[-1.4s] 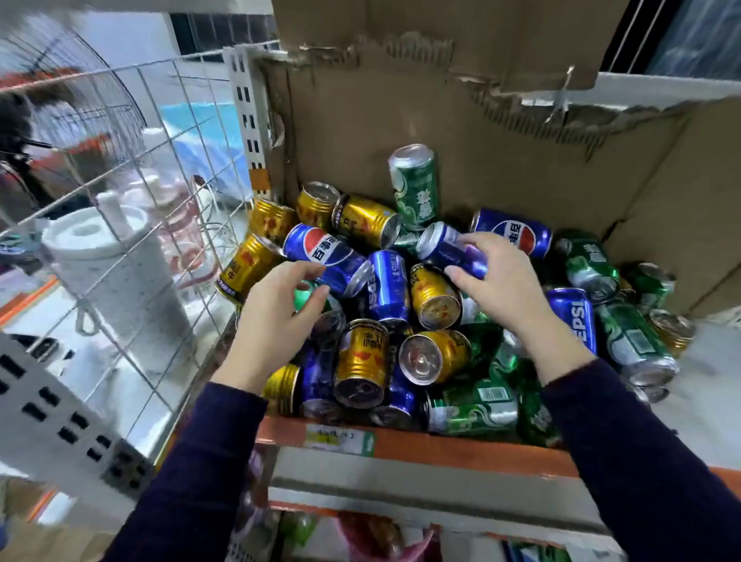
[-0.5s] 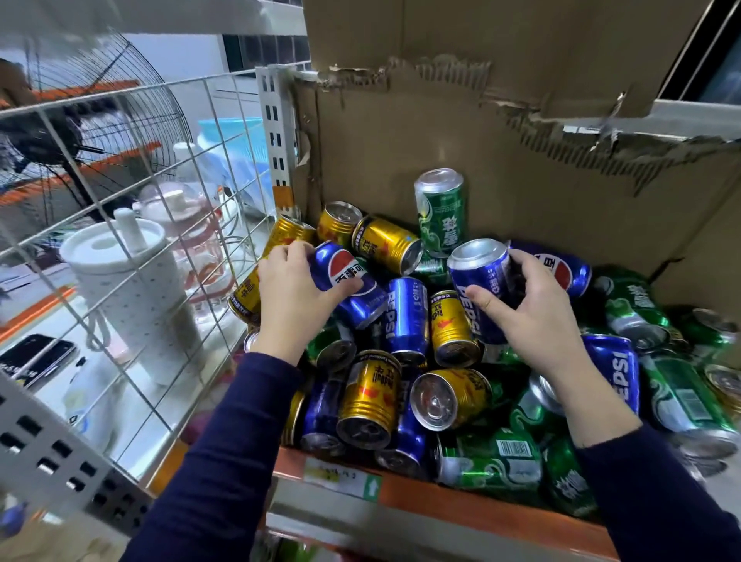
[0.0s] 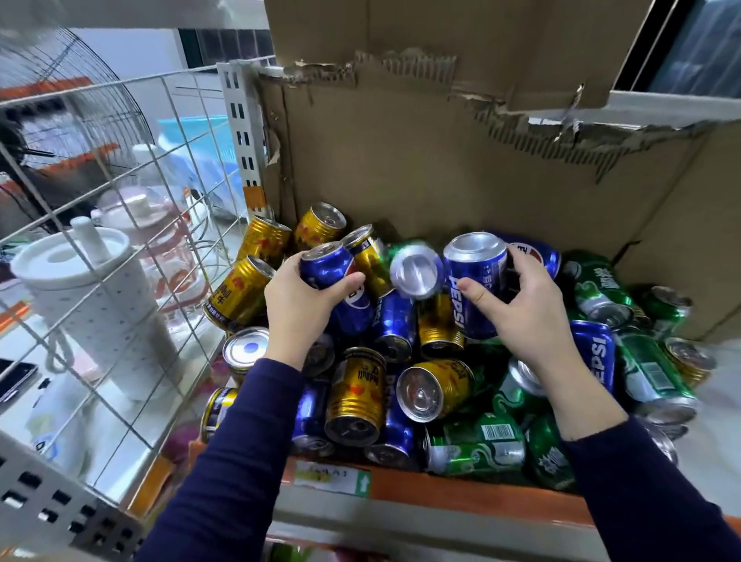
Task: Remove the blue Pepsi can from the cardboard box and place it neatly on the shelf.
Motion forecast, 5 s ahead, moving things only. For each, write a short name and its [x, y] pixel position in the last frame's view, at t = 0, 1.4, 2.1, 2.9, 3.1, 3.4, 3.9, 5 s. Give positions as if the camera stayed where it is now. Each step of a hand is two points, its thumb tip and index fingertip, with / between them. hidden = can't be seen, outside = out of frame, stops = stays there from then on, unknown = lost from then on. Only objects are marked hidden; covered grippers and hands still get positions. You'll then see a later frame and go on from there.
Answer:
blue Pepsi can: [338, 287] [736, 349] outside outside stops
blue Pepsi can: [476, 284] outside outside outside outside outside outside outside
left hand: [362, 274]/[323, 249] outside outside outside outside outside outside outside/[512, 551]
right hand: [461, 279]/[488, 244] outside outside outside outside outside outside [696, 441]/[661, 390]

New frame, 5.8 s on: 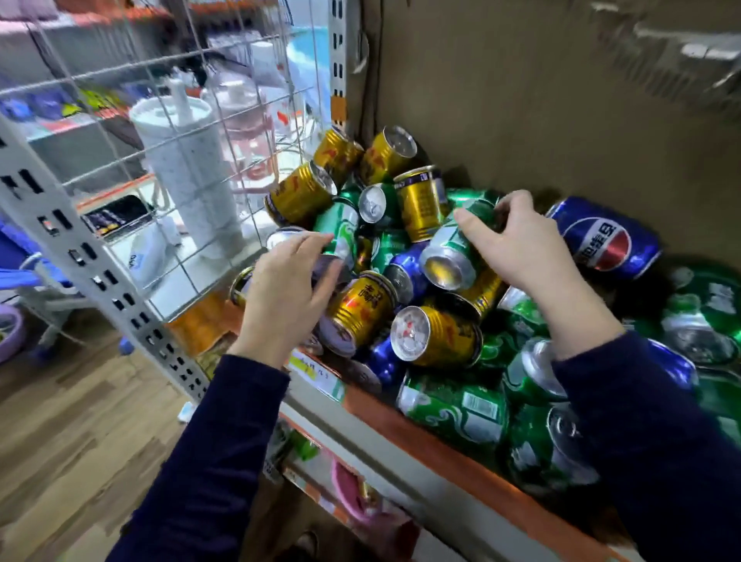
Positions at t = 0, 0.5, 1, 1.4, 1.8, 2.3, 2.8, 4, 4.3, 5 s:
green Sprite can: [336, 232] [340, 242] [344, 238] [348, 236] [347, 228] [367, 220] [733, 432] outside outside outside
green Sprite can: [460, 246] [435, 251] [423, 261] [448, 261] [443, 258] [460, 260] outside hidden hidden hidden
left hand: [336, 259]/[328, 239] [331, 229]/[318, 222] [358, 225]/[316, 219] [353, 235]/[326, 204] [353, 227]/[343, 197] [364, 206]/[392, 215] outside outside outside outside
right hand: [456, 210]/[498, 207] [452, 237]/[471, 259] [433, 239]/[453, 286] [469, 257]/[466, 278] [474, 261]/[474, 268] [493, 247]/[497, 267] outside unknown

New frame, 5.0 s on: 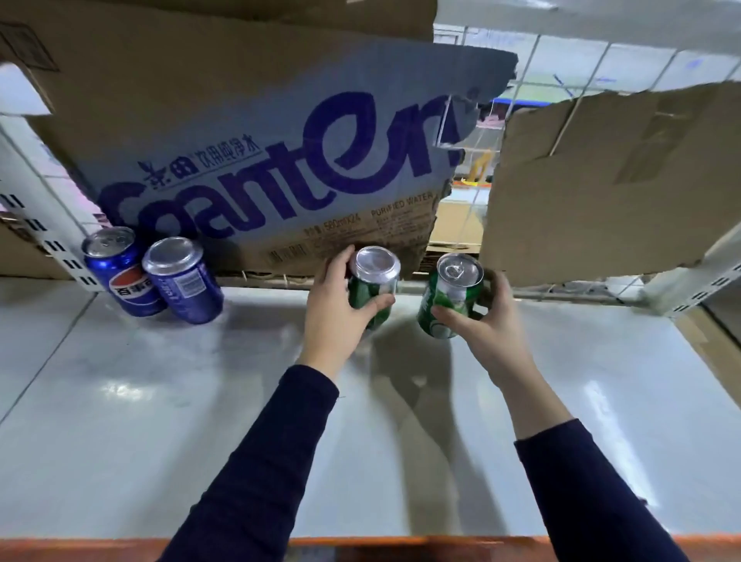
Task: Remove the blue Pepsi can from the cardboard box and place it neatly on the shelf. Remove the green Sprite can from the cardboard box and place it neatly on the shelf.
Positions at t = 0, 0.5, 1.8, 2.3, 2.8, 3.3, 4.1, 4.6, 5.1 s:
green Sprite can: [450, 295] [427, 291] hidden hidden hidden hidden hidden [427, 292] [427, 292]
left hand: [391, 297]/[353, 248] [322, 336]/[311, 311] outside outside outside outside outside outside unknown
right hand: [432, 312]/[462, 274] [413, 308]/[440, 270] outside outside outside outside outside outside unknown

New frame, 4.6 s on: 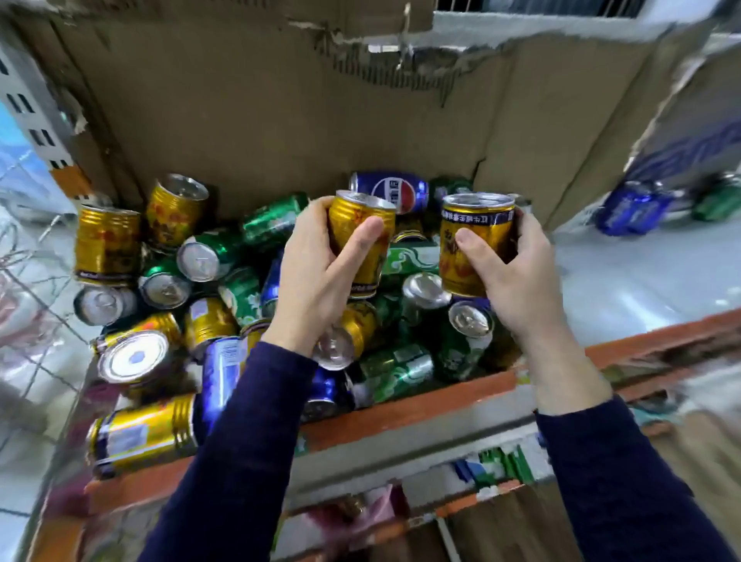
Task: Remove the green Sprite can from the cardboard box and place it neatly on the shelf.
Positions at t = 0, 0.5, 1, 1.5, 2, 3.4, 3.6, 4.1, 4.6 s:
gold Red Bull can: [359, 242] [668, 286] outside outside outside outside outside outside hidden
gold Red Bull can: [476, 243] outside outside outside outside outside outside outside hidden
left hand: [371, 217]/[353, 208] [735, 265]/[682, 258] outside outside outside outside outside outside outside
right hand: [464, 226]/[477, 207] outside outside outside outside outside outside outside outside

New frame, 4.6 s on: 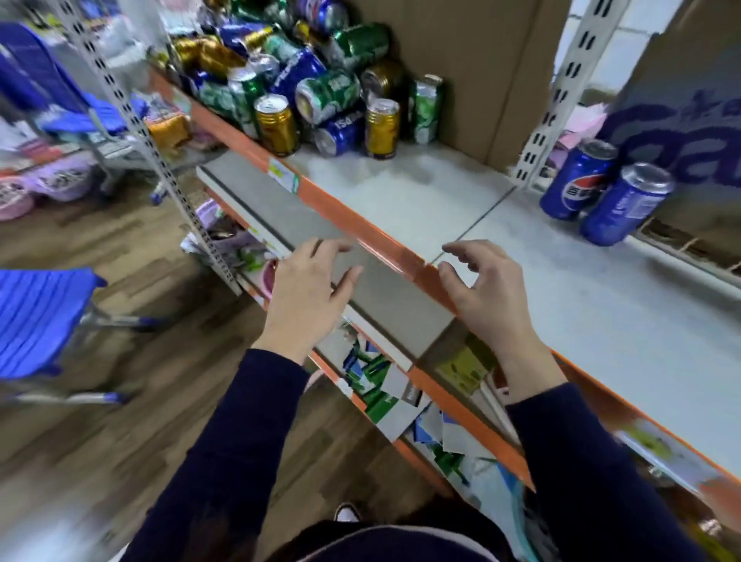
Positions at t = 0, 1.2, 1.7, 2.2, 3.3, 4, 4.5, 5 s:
blue Pepsi can: hidden outside outside [309, 0] outside [405, 148] [523, 251] [573, 203]
green Sprite can: hidden [281, 16] [281, 16] [281, 16] outside [357, 82] [440, 180] [491, 165]
left hand: [356, 263]/[347, 246] [211, 62]/[207, 55] [211, 29]/[211, 21] [223, 5]/outside outside [347, 47]/[367, 79] [448, 159]/[449, 164] [506, 146]/[503, 150]
right hand: [444, 261]/[445, 246] [272, 31]/[276, 23] [292, 14]/outside [292, 13]/outside outside [377, 130]/[443, 130] [495, 236]/[556, 232] [548, 199]/[603, 188]

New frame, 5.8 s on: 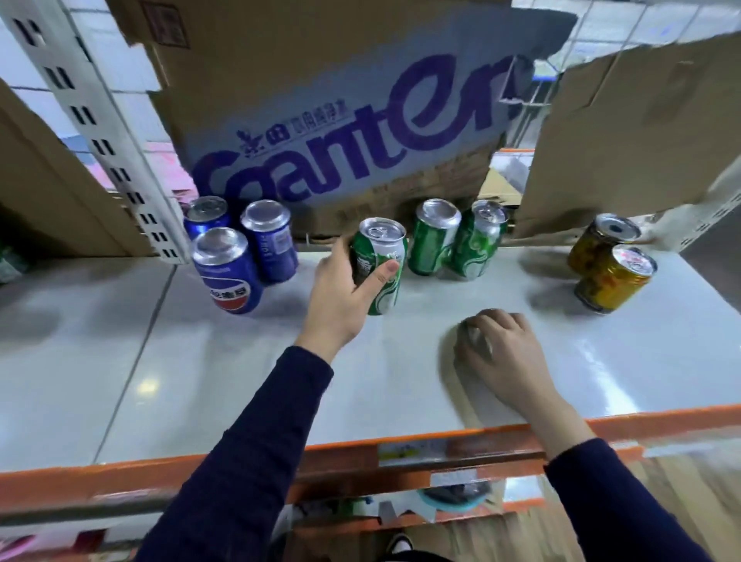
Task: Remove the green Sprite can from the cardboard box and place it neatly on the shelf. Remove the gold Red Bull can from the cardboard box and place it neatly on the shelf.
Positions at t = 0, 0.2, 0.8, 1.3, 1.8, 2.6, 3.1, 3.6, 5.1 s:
green Sprite can: [377, 265] [395, 252] [393, 242] [393, 242] hidden hidden hidden hidden hidden
left hand: [396, 261]/[368, 244] [411, 252]/[380, 240] [392, 268]/[369, 249] [212, 370]/[192, 344] outside outside outside outside outside
right hand: [466, 347]/[471, 331] [465, 348]/[472, 330] [461, 336]/[463, 323] [295, 354]/[294, 337] outside outside outside outside outside

